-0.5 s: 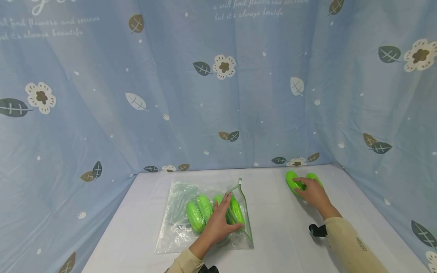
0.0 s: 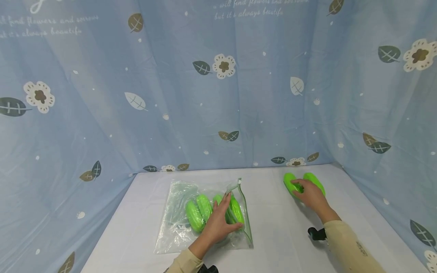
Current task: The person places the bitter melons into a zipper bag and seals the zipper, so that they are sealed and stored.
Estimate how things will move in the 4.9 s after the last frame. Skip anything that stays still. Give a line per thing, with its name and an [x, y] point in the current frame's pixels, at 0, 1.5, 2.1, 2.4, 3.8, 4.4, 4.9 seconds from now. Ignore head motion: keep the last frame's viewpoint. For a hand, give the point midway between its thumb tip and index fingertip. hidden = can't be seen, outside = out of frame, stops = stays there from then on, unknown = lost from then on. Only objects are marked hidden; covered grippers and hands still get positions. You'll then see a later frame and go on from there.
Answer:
green bitter melon: [292, 185] [284, 201] [278, 209] [276, 213] [271, 217] [270, 217] [266, 217]
right hand: [291, 189] [282, 206] [276, 215] [273, 219] [268, 220] [267, 219] [263, 218]

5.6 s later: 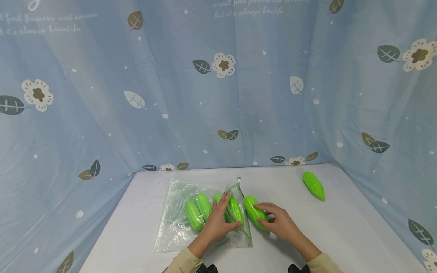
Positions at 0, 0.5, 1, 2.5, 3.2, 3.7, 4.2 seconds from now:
green bitter melon: [255, 212] [250, 210] [248, 211] [243, 211] [242, 211] [239, 211] [237, 210]
right hand: [252, 215] [247, 212] [246, 211] [244, 209] [243, 210] [239, 210] [237, 210]

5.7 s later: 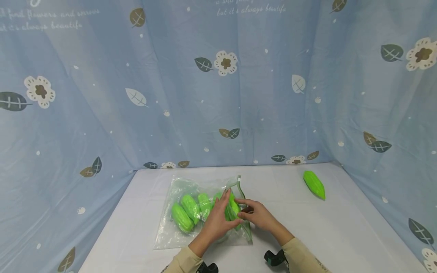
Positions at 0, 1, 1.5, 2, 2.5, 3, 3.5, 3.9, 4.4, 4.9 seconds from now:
right hand: [234, 208] [240, 208] [250, 208] [261, 207] [276, 205] [290, 203] [299, 198] [307, 192] [314, 187] [315, 184]

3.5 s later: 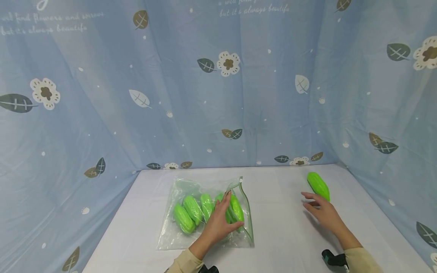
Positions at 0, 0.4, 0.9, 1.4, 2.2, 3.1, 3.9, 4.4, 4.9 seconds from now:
green bitter melon: [318, 186] [318, 186] [318, 185] [317, 185] [316, 191] [300, 205] [283, 212] [274, 217] [272, 218]
right hand: [302, 200] [311, 194] [318, 189] [319, 186] [316, 191] [299, 207] [283, 216] [272, 220] [270, 222]

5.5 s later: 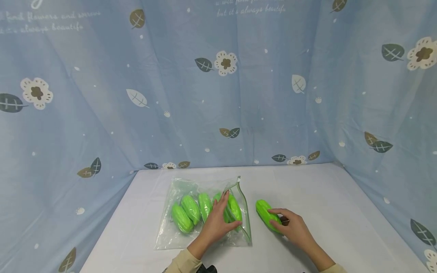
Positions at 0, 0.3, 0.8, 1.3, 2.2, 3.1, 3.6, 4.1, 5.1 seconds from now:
green bitter melon: [269, 216] [266, 216] [260, 214] [254, 212] [249, 211] [248, 212] [247, 211] [244, 211] [240, 210]
right hand: [267, 219] [265, 218] [260, 217] [253, 216] [248, 211] [248, 213] [247, 212] [244, 211] [240, 210]

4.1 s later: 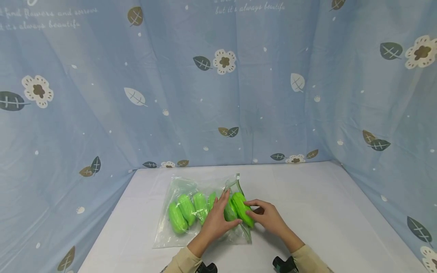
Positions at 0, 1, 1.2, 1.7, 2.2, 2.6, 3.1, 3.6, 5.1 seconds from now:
green bitter melon: [242, 209] [239, 208] [238, 208] [236, 208] stops
right hand: [243, 210] [239, 209] [239, 209] [236, 209] [234, 209] [233, 208] [233, 209] [233, 208] [236, 210]

